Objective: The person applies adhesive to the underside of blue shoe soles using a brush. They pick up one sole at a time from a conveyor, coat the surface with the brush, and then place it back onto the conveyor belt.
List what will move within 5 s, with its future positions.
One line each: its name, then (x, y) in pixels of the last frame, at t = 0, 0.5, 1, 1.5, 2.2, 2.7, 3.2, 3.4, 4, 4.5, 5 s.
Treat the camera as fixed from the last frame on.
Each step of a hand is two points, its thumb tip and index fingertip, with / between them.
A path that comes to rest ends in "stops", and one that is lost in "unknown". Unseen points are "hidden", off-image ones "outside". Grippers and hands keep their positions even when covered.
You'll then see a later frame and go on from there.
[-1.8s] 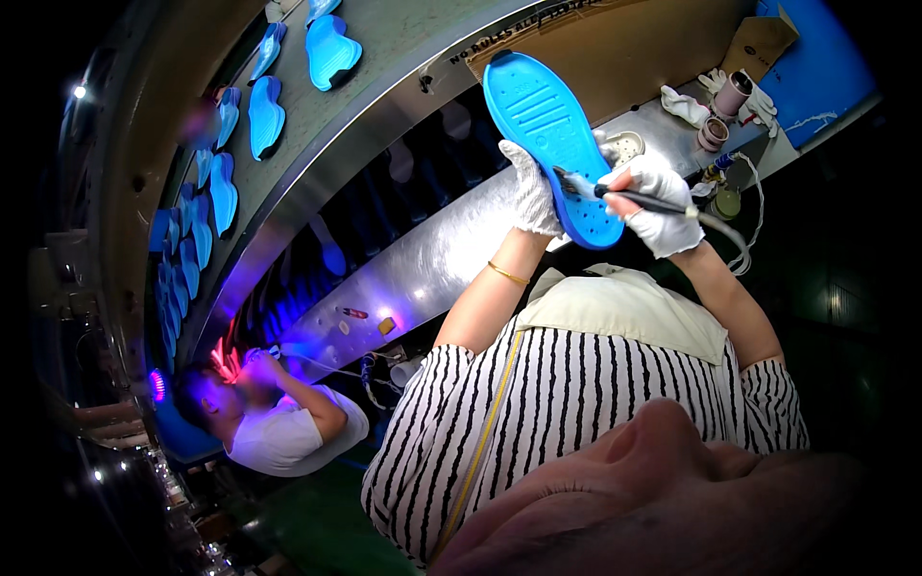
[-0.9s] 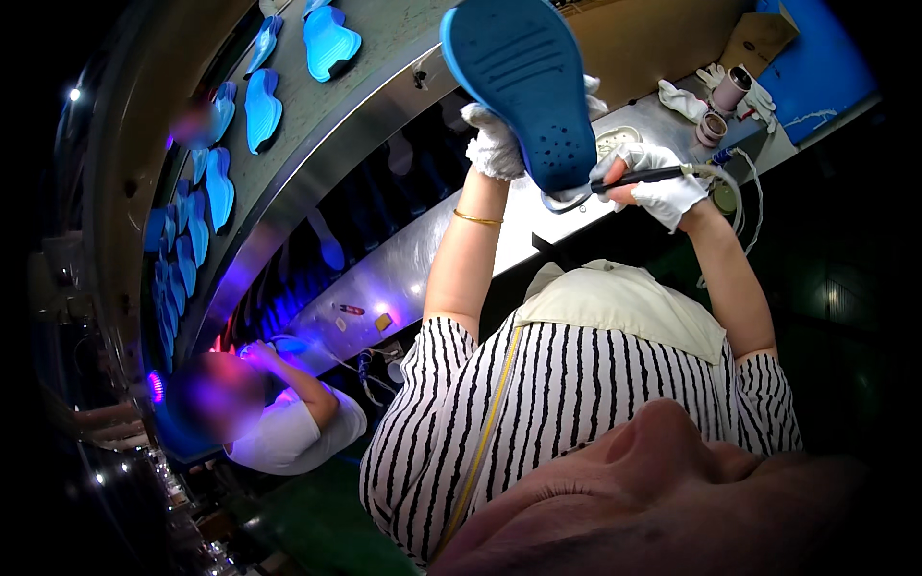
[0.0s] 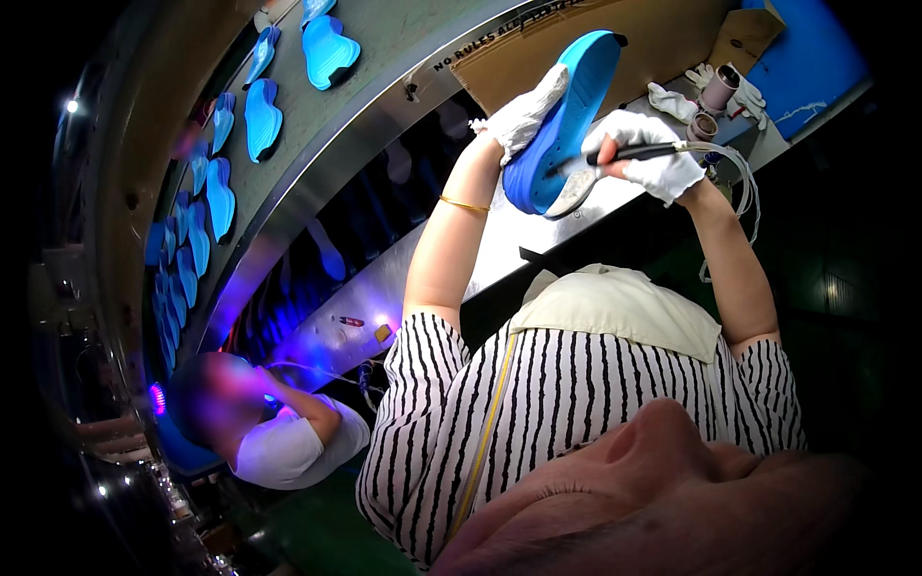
blue shoe sole: (565, 127) (490, 102) (593, 180) (566, 155) (561, 141) (540, 103) (538, 99) (538, 98) (549, 96) (593, 146) (600, 139)
black glue brush with hose: (627, 154) (660, 139) (626, 156) (612, 182) (645, 163) (615, 199) (621, 192) (615, 220) (622, 186) (631, 176) (650, 168)
left hand: (564, 69)/(574, 86) (441, 83)/(515, 71) (542, 140)/(594, 141) (509, 124)/(568, 110) (488, 130)/(568, 105) (480, 125)/(553, 88) (475, 106)/(551, 77) (471, 100)/(555, 76) (476, 76)/(565, 67) (551, 95)/(574, 113) (533, 94)/(573, 111)
right hand: (609, 174)/(609, 165) (635, 152)/(639, 140) (605, 151)/(614, 137) (599, 188)/(601, 171) (619, 171)/(625, 162) (599, 203)/(607, 192) (596, 204)/(599, 194) (596, 233)/(595, 222) (594, 202)/(597, 187) (609, 207)/(603, 197) (625, 186)/(626, 174)

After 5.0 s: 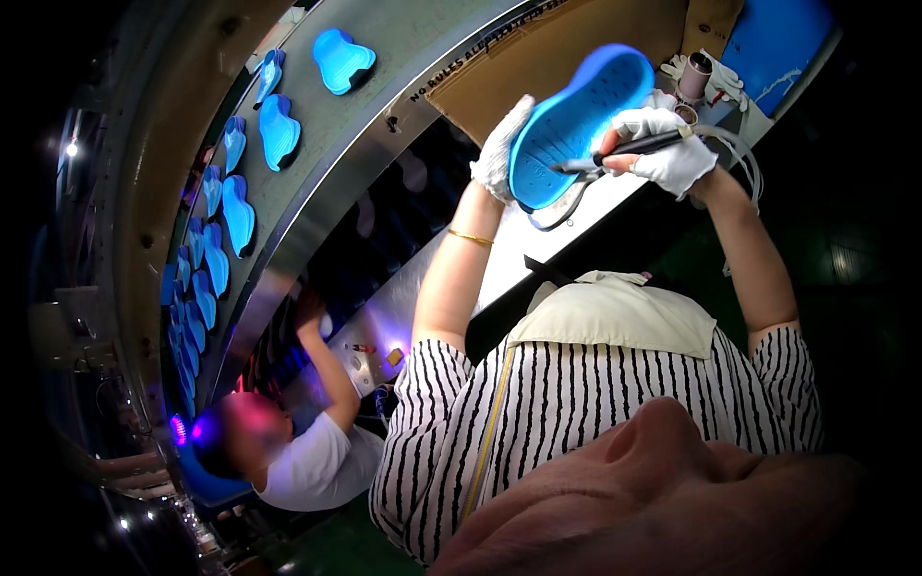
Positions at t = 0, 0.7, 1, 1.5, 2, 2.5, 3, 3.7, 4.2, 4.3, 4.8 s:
blue shoe sole: (579, 124) (548, 102) (558, 116) (524, 104) (477, 16) (386, 2) (386, 2) (386, 2) (386, 2) hidden hidden
blue shoe sole: (341, 60) (341, 60) (341, 60) (341, 60) (341, 60) (341, 60) (300, 126) (529, 206) (523, 204) (521, 205) (537, 208)
black glue brush with hose: (631, 148) (579, 183) (589, 137) (603, 152) (638, 90) (627, 103) (629, 93) (558, 125) (552, 201) (560, 197) (590, 233)
left hand: (521, 98)/(559, 109) (506, 122)/(563, 110) (510, 124)/(562, 110) (489, 111)/(545, 94) (429, 29)/(490, 7) (392, 38)/(374, 29) (229, 167)/(245, 145) (449, 171)/(518, 141) (449, 172)/(507, 142) (446, 172)/(508, 143) (483, 197)/(545, 181)
right hand: (611, 167)/(610, 156) (563, 176)/(565, 170) (567, 133)/(574, 133) (595, 152)/(593, 138) (620, 95)/(616, 83) (617, 112)/(614, 93) (615, 96)/(617, 83) (530, 133)/(538, 120) (533, 202)/(534, 188) (537, 206)/(537, 193) (574, 235)/(573, 225)

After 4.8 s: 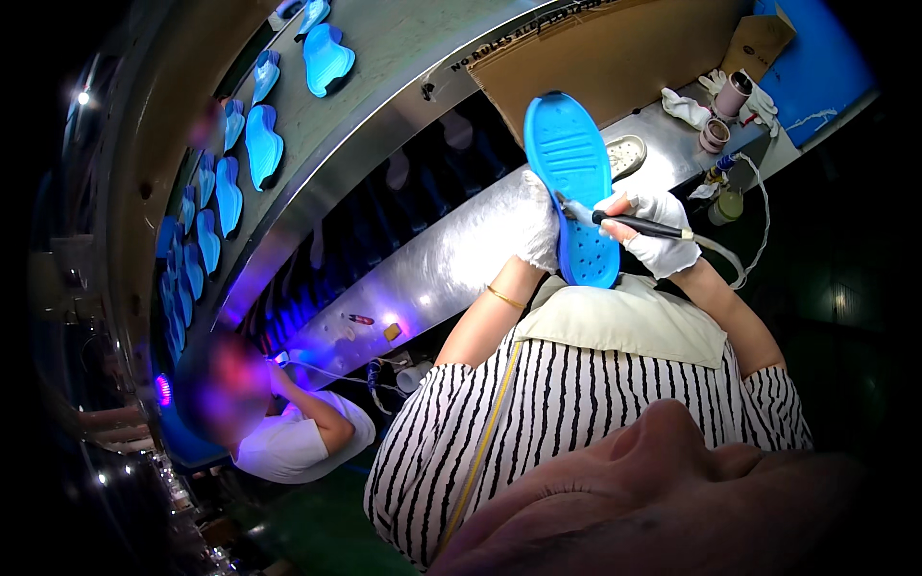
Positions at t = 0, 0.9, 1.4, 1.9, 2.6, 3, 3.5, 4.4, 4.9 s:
blue shoe sole: (575, 190) (494, 120) (570, 117) (568, 133) (508, 88) (571, 184) (581, 174) (541, 121) (527, 102)
black glue brush with hose: (628, 222) (618, 196) (622, 190) (613, 175) (659, 144) (656, 146) (612, 192) (616, 206) (625, 193)
left hand: (524, 170)/(582, 165) (431, 156)/(533, 82) (525, 111)/(582, 107) (566, 81)/(580, 99) (441, 89)/(519, 79) (537, 155)/(583, 149) (527, 143)/(580, 133) (485, 131)/(557, 99) (470, 126)/(541, 86)
right hand: (612, 221)/(613, 211) (601, 201)/(601, 193) (609, 218)/(604, 203) (602, 203)/(598, 192) (632, 164)/(632, 152) (628, 146)/(635, 134) (596, 195)/(602, 167) (598, 208)/(602, 196) (598, 202)/(602, 193)

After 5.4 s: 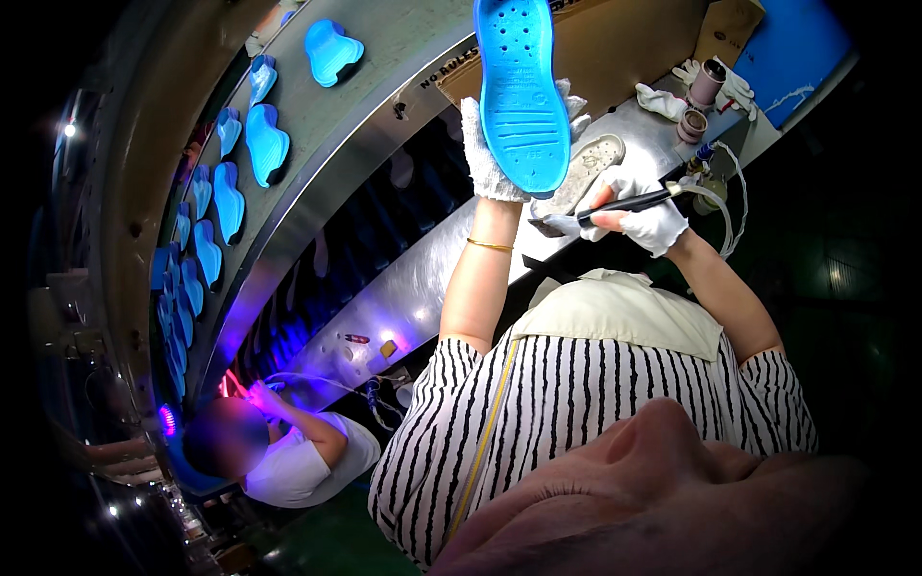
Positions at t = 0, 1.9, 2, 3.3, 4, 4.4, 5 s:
blue shoe sole: (520, 89) (564, 115) (563, 115) (500, 59) (403, 6) stops
blue shoe sole: (333, 53) (333, 53) (333, 53) (333, 53) (333, 53) (324, 77) (528, 217)
black glue brush with hose: (612, 209) (629, 139) (624, 145) (647, 119) (629, 139) (657, 112) (592, 138)
left hand: (462, 101)/(541, 75) (508, 119)/(570, 104) (508, 120)/(569, 104) (443, 57)/(511, 40) (371, 55)/(356, 49) (270, 104)/(270, 96) (435, 163)/(518, 134)
right hand: (595, 217)/(593, 208) (600, 146)/(601, 148) (591, 157)/(593, 158) (632, 124)/(628, 110) (620, 147)/(621, 132) (642, 117)/(637, 98) (572, 146)/(576, 132)

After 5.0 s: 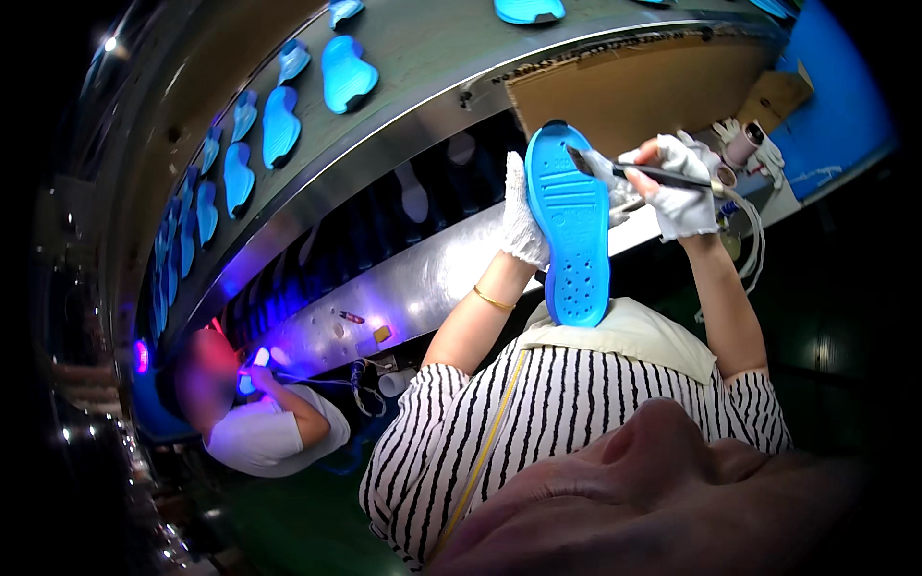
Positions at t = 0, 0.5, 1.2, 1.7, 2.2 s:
blue shoe sole: (572, 223) (599, 204) (586, 212) (545, 157) (510, 131)
black glue brush with hose: (648, 171) (643, 177) (653, 217) (621, 224) (632, 206)
left hand: (503, 153)/(583, 149) (537, 149)/(592, 146) (548, 184)/(603, 194) (487, 160)/(587, 139) (446, 164)/(552, 103)
right hand: (630, 173)/(636, 162) (619, 176)/(627, 164) (632, 221)/(641, 215) (607, 228)/(609, 218) (619, 213)/(617, 202)

